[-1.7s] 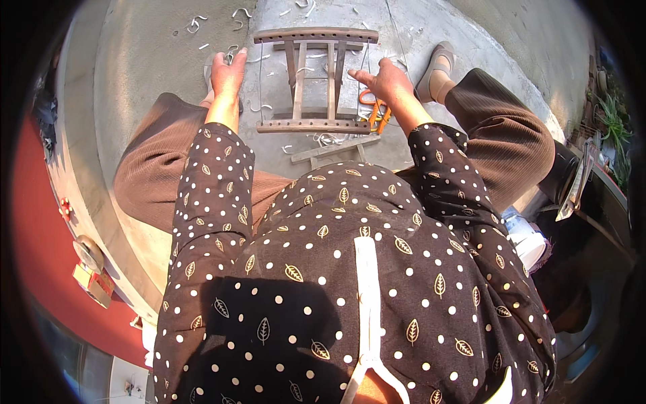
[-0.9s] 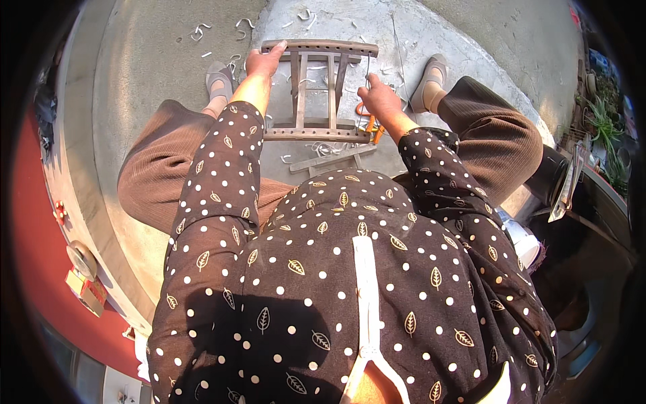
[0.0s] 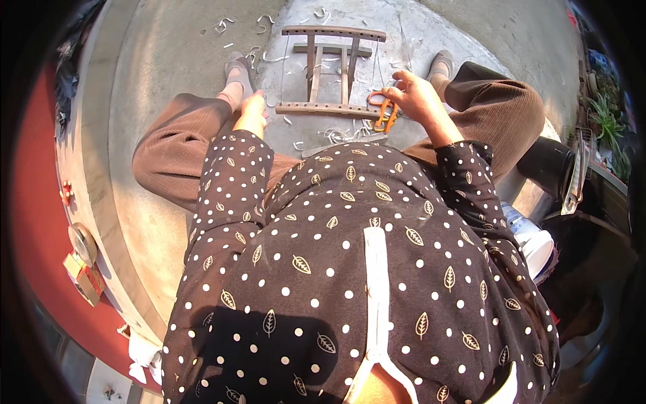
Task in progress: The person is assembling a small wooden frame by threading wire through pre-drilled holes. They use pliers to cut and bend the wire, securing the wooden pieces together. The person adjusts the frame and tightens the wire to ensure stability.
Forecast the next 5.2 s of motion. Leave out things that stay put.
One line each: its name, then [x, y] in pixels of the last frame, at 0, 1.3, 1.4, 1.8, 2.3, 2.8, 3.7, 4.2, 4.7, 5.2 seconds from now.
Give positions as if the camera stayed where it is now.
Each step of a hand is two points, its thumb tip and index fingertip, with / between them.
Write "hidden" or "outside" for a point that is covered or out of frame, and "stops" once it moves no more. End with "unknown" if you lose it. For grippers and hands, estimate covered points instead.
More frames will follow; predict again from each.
left hand: [262, 91]/[262, 98] [285, 95]/[284, 98] [285, 96]/[285, 98] [282, 98]/[285, 100] [287, 103]/[288, 102] [289, 104]/[290, 103] [291, 115]/[290, 103] stops
right hand: [384, 91]/[392, 78] [383, 110]/[389, 107] [383, 111]/[389, 107] [376, 123]/[380, 109] [366, 115]/[366, 110] [367, 115]/[368, 114] [366, 112]/[366, 111] [367, 115]/[368, 114] [369, 111]/[370, 111] [369, 117]/[372, 113]

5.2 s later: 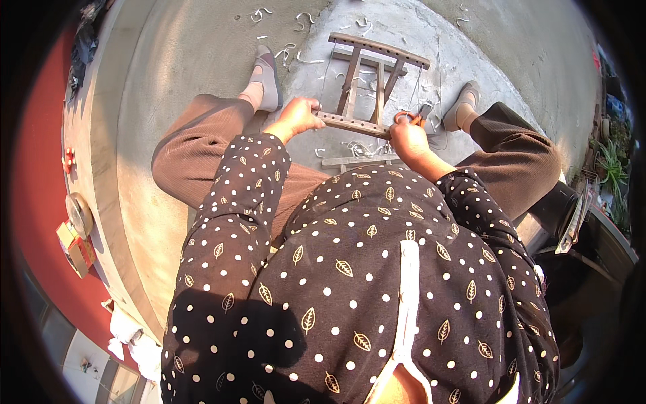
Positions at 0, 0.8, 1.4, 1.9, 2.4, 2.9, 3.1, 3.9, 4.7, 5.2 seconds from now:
wooden folding stool frame: [367, 86] [364, 89] [364, 89] [363, 88] [368, 89] [372, 93] [372, 101] [381, 110] [388, 113] [393, 113]
left hand: [321, 127]/[318, 112] [327, 77]/[317, 60] [343, 45]/[340, 24] [338, 45]/[332, 30] [339, 43]/[334, 39] [345, 46]/[340, 43] [353, 64]/[353, 58] [352, 82]/[369, 75] [357, 103]/[380, 83] [375, 105]/[391, 83]
right hand: [394, 139]/[398, 136] [386, 100]/[397, 88] [355, 40]/[370, 39] [353, 44]/[370, 43] [353, 45]/[372, 45] [361, 52]/[377, 49] [373, 74]/[386, 62] [380, 102]/[391, 82] [404, 105]/[411, 86] [409, 105]/[419, 87]

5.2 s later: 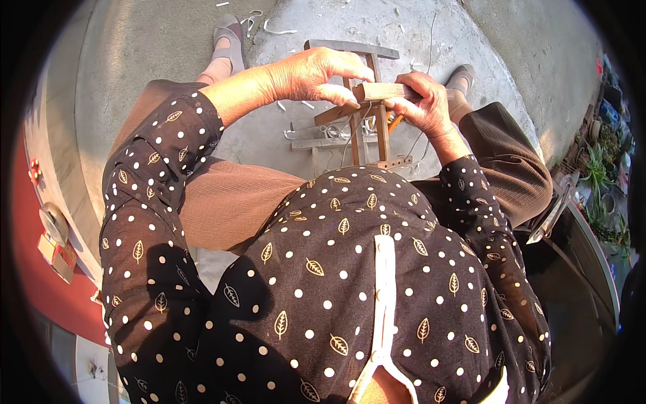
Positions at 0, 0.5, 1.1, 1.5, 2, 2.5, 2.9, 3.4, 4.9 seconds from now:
wooden folding stool frame: [367, 113] [368, 110] [368, 114] [368, 108] [376, 115] [377, 85] [375, 74] [377, 75] [376, 80]
left hand: [349, 109]/[369, 83] [352, 105]/[375, 84] [352, 125]/[358, 100] [354, 124]/[362, 88] [371, 98]/[364, 76] [363, 19]/[360, 16] [356, 2]/outside [355, 4]/outside [343, 17]/[335, 9]
right hand: [386, 106]/[399, 85] [388, 107]/[402, 87] [386, 118]/[401, 94] [377, 103]/[395, 84] [380, 86]/[396, 75] [368, 26]/[385, 29] [365, 20]/[385, 28] [362, 21]/[383, 30] [479, 66]/[472, 69]

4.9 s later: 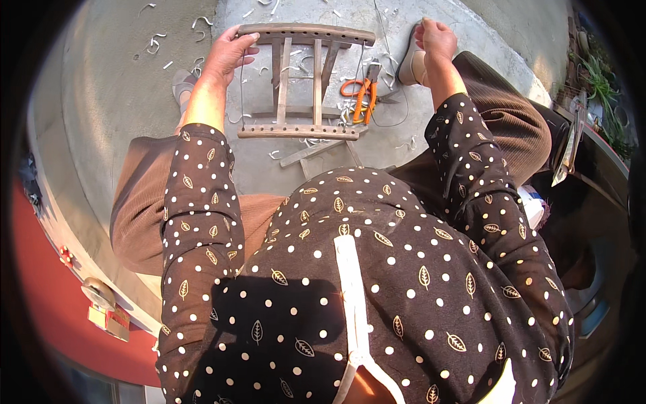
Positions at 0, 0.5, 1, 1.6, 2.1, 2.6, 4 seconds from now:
wooden folding stool frame: [303, 83] [306, 75] [306, 75] [306, 75] [306, 75] [307, 73] [324, 61]
orange-handled pliers: [366, 95] [366, 95] [372, 92] [475, 29] [543, 60] [522, 29] [471, 54]
left hand: [258, 35]/[253, 29] [219, 46]/[207, 47] [188, 44]/[185, 45] [162, 77]/[169, 73] [245, 45]/[246, 48] [279, 16]/[283, 33] [250, 35]/[249, 28]
right hand: [423, 17]/[418, 23] [366, 85]/[380, 94] [369, 76]/[379, 85] [491, 3]/outside [553, 38]/[498, 8] outside [439, 29]/[422, 2]

